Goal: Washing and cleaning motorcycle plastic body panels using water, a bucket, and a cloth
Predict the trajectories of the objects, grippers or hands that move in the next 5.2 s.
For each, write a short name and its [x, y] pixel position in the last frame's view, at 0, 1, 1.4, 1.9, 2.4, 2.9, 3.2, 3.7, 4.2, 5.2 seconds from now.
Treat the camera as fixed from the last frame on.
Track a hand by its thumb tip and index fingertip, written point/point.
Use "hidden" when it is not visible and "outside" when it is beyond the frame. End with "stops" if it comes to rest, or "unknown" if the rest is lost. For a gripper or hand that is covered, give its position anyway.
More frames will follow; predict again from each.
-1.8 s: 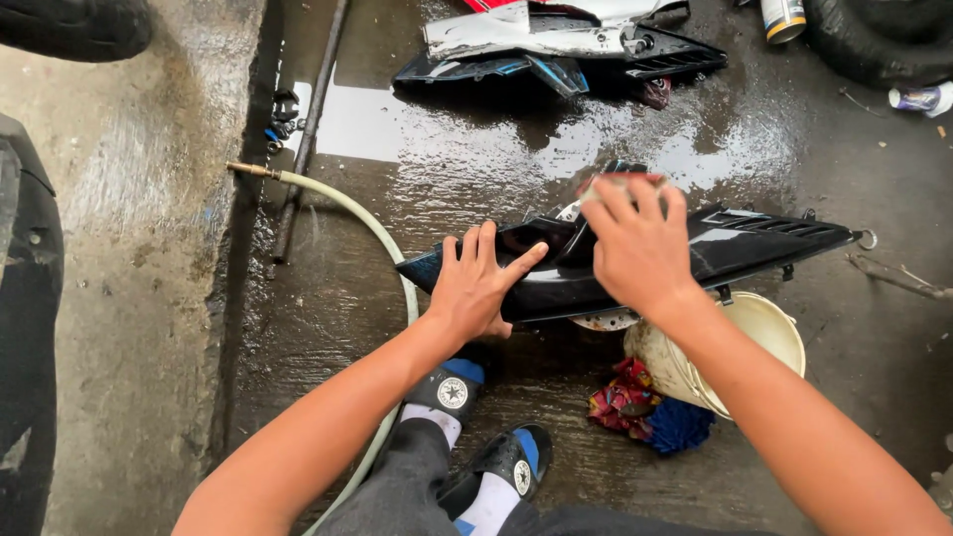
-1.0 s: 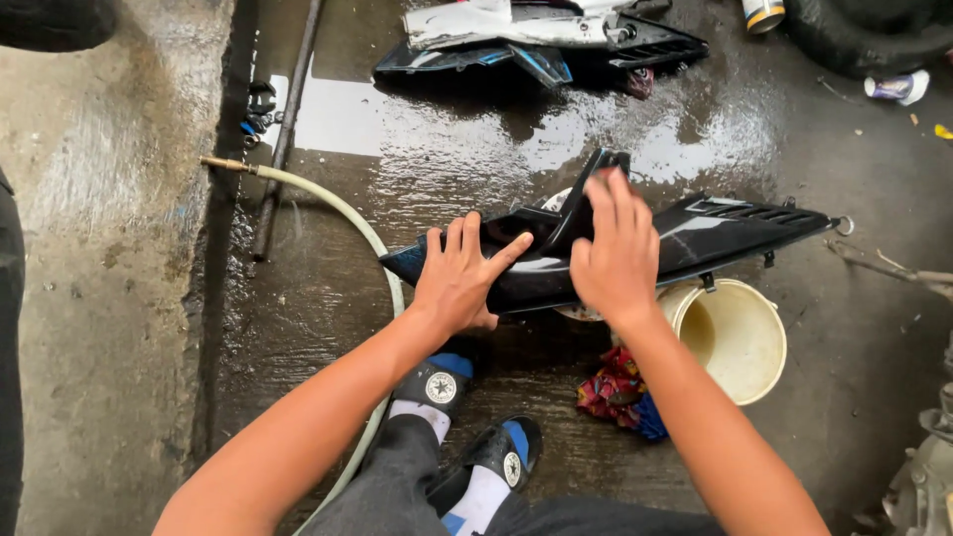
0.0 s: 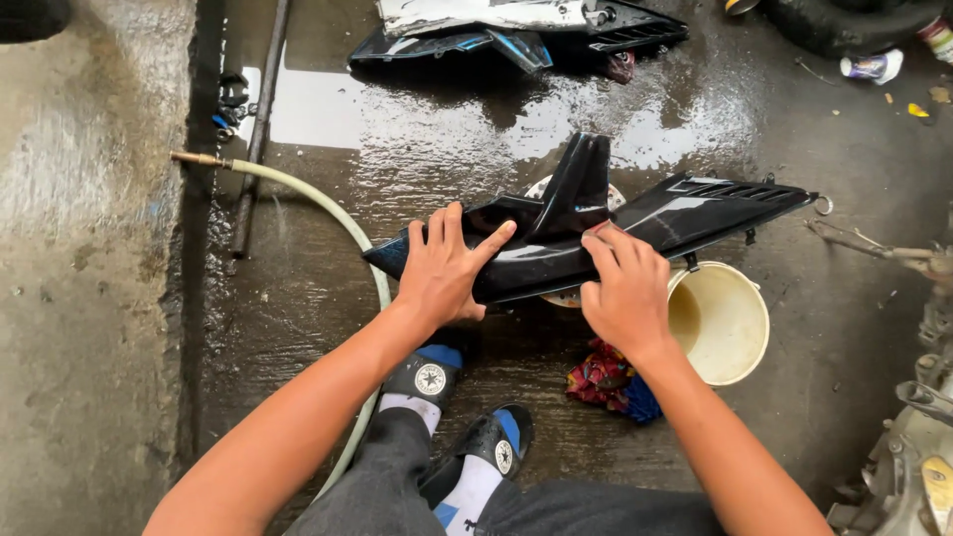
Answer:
red sanding block: [603, 231] [606, 238] [536, 271] [616, 245] [668, 227] [653, 215] [624, 218] [694, 189] [751, 223] [640, 245]
left hand: [476, 308]/[509, 218] [476, 308]/[508, 219] [468, 316]/[495, 226] [467, 322]/[483, 223] [461, 315]/[482, 222] [459, 315]/[484, 223] [459, 315]/[486, 223] [460, 316]/[487, 222] [470, 311]/[497, 221] [472, 318]/[492, 225]
right hand: [595, 277]/[579, 231] [590, 275]/[574, 243] [518, 323]/[504, 267] [579, 298]/[578, 236] [626, 273]/[631, 216] [626, 261]/[617, 218] [606, 254]/[593, 225] [665, 232]/[659, 196] [710, 268]/[714, 217] [632, 295]/[611, 241]

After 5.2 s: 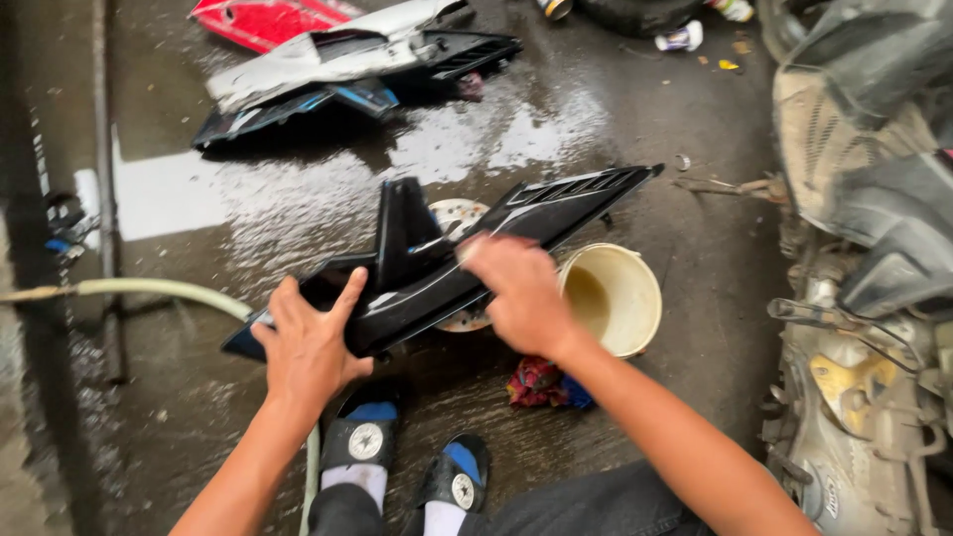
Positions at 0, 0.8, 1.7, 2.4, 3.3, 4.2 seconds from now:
glossy black motorcycle side panel: [444, 280] [444, 273] [456, 267] [438, 270] [431, 255] [433, 271]
red sanding block: [497, 246] [548, 211] [605, 185] [474, 246] [442, 265] [471, 249]
right hand: [507, 292]/[470, 250] [539, 259]/[521, 212] [592, 225]/[576, 189] [472, 298]/[440, 257] [444, 317]/[404, 278] [465, 304]/[429, 263]

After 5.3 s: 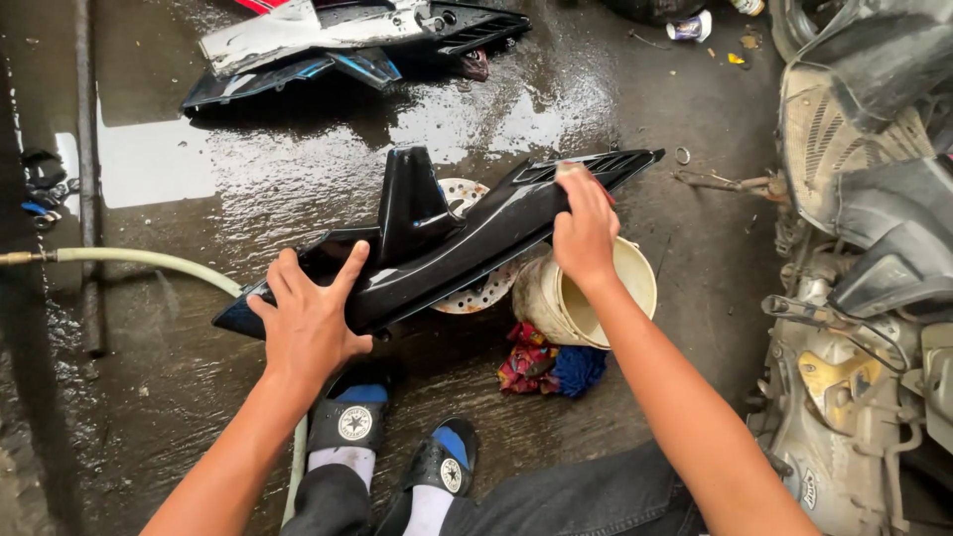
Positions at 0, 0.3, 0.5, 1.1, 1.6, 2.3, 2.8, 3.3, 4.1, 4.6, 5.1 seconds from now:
red sanding block: [584, 180] [495, 226] [586, 189] [473, 255] [409, 284] [407, 264] [395, 267] [447, 255] [568, 214] [503, 254] [460, 288]
right hand: [561, 221]/[551, 177] [494, 282]/[467, 231] [571, 235]/[558, 190] [486, 309]/[448, 264] [424, 336]/[381, 296] [421, 313]/[381, 280] [403, 315]/[366, 285] [446, 309]/[410, 270] [565, 222]/[557, 220] [506, 253]/[496, 260] [467, 280]/[460, 288]

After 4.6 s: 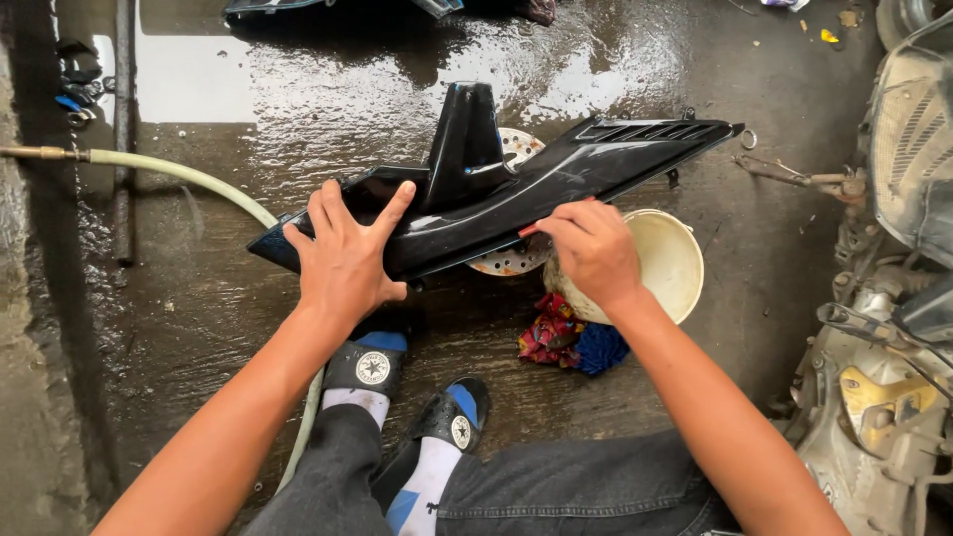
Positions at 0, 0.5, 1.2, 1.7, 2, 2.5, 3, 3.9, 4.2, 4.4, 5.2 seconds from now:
red sanding block: [551, 220] [501, 249] [697, 171] [620, 205] [497, 246] [667, 250] [589, 230] [622, 142] [580, 137] [571, 134] [545, 152]
left hand: [395, 287]/[404, 181] [399, 293]/[408, 186] [408, 293]/[415, 190] [399, 292]/[410, 190] [395, 295]/[395, 185] [535, 282]/[540, 174] [593, 225]/[591, 228] [624, 154]/[620, 158] [582, 153]/[576, 145] [580, 151]/[566, 138] [544, 152]/[535, 140]
right hand: [554, 220]/[541, 226] [510, 241]/[501, 249] [697, 174]/[685, 179] [615, 209]/[603, 212] [508, 242]/[498, 247] [679, 243]/[683, 228] [602, 252]/[593, 254] [684, 148]/[653, 149] [583, 279]/[580, 284] [572, 279]/[565, 284] [596, 273]/[590, 282]

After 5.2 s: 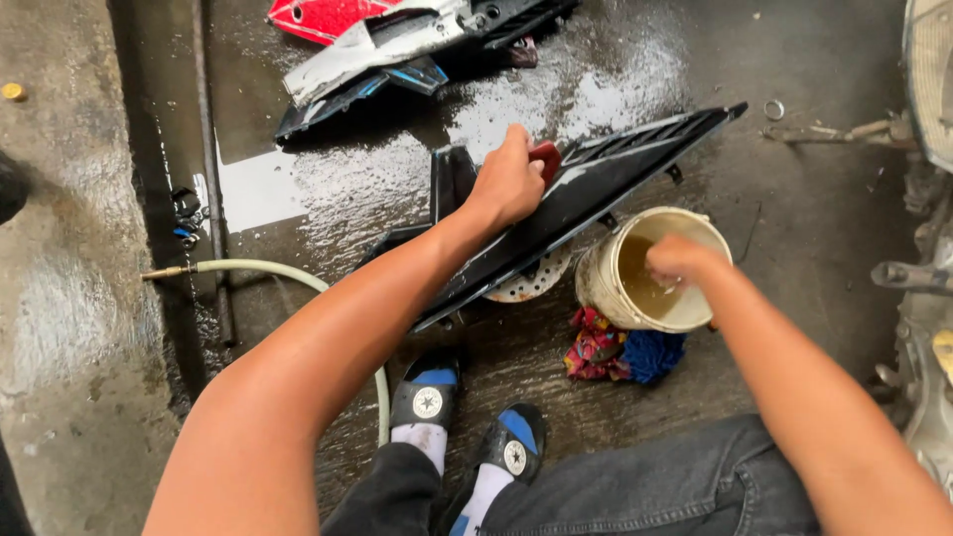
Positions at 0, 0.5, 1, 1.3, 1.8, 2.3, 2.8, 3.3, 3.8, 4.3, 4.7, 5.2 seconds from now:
glossy black motorcycle side panel: [521, 238] [521, 238] [521, 238] [521, 238] [521, 238] [521, 238] [521, 238] [521, 238] [521, 238] [521, 238] [521, 238] [480, 258]
red sanding block: [545, 161] [633, 156] [561, 165] [532, 183] [471, 222] [445, 224] [417, 249] [409, 229] [468, 190] [499, 194] [556, 188] [567, 172]
left hand: [543, 161]/[534, 153] [639, 142]/[621, 137] [573, 144]/[573, 136] [535, 169]/[537, 163] [471, 217]/[475, 212] [453, 219]/[457, 217] [432, 253]/[425, 250] [413, 236]/[423, 229] [469, 194]/[472, 187] [509, 205]/[510, 188] [561, 184]/[569, 170] [461, 308]/[462, 260]
right hand: [652, 260]/[649, 270] [687, 159]/[659, 169] [629, 265]/[630, 269] [648, 216]/[644, 238] [673, 243]/[680, 267] [637, 241]/[637, 262] [573, 225]/[570, 235] [651, 264]/[650, 280] [559, 189]/[546, 201] [628, 271]/[629, 290] [570, 186]/[565, 158] [580, 189]/[552, 182]

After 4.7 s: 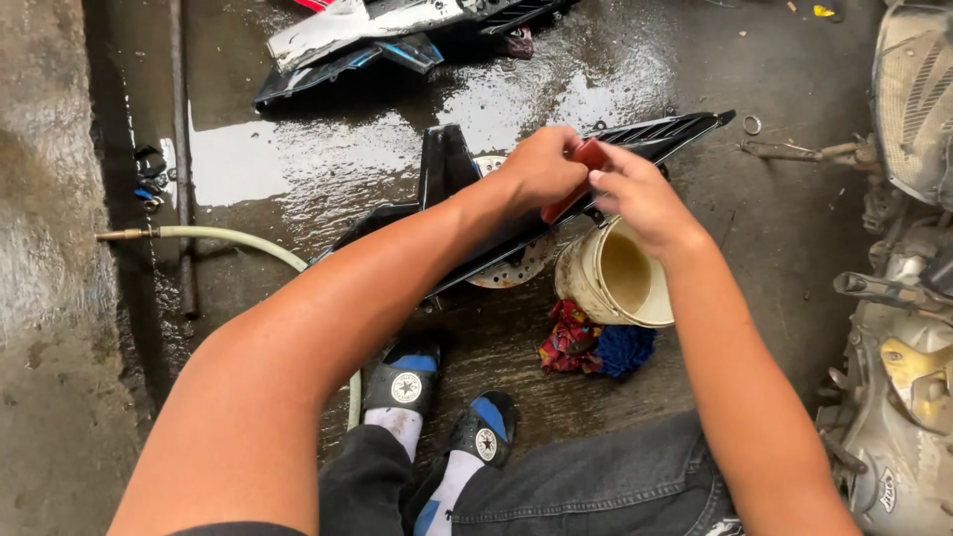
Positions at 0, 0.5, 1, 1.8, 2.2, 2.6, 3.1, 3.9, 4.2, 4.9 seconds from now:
glossy black motorcycle side panel: [506, 243] [494, 238] [485, 229] [494, 224] [492, 231] [498, 231] [499, 228] [497, 221] [494, 229] [503, 221]
red sanding block: [576, 177] [588, 163] [535, 188] [618, 157] [593, 172] [582, 172] [645, 155] [521, 228] [589, 185] [468, 226]
left hand: [582, 173]/[589, 161] [474, 287]/[481, 239] [462, 265]/[476, 237] [458, 282]/[474, 239] [460, 286]/[463, 239] [459, 288]/[460, 244] [463, 286]/[472, 242] [463, 281]/[473, 240] [467, 263]/[466, 240] [389, 303]/[338, 224]
right hand: [591, 176]/[586, 149] [599, 180]/[573, 171] [545, 219]/[516, 202] [596, 214]/[581, 163] [578, 226]/[550, 177] [569, 223]/[542, 173] [617, 204]/[604, 155] [528, 273]/[494, 242] [571, 238]/[546, 197] [466, 278]/[434, 240]

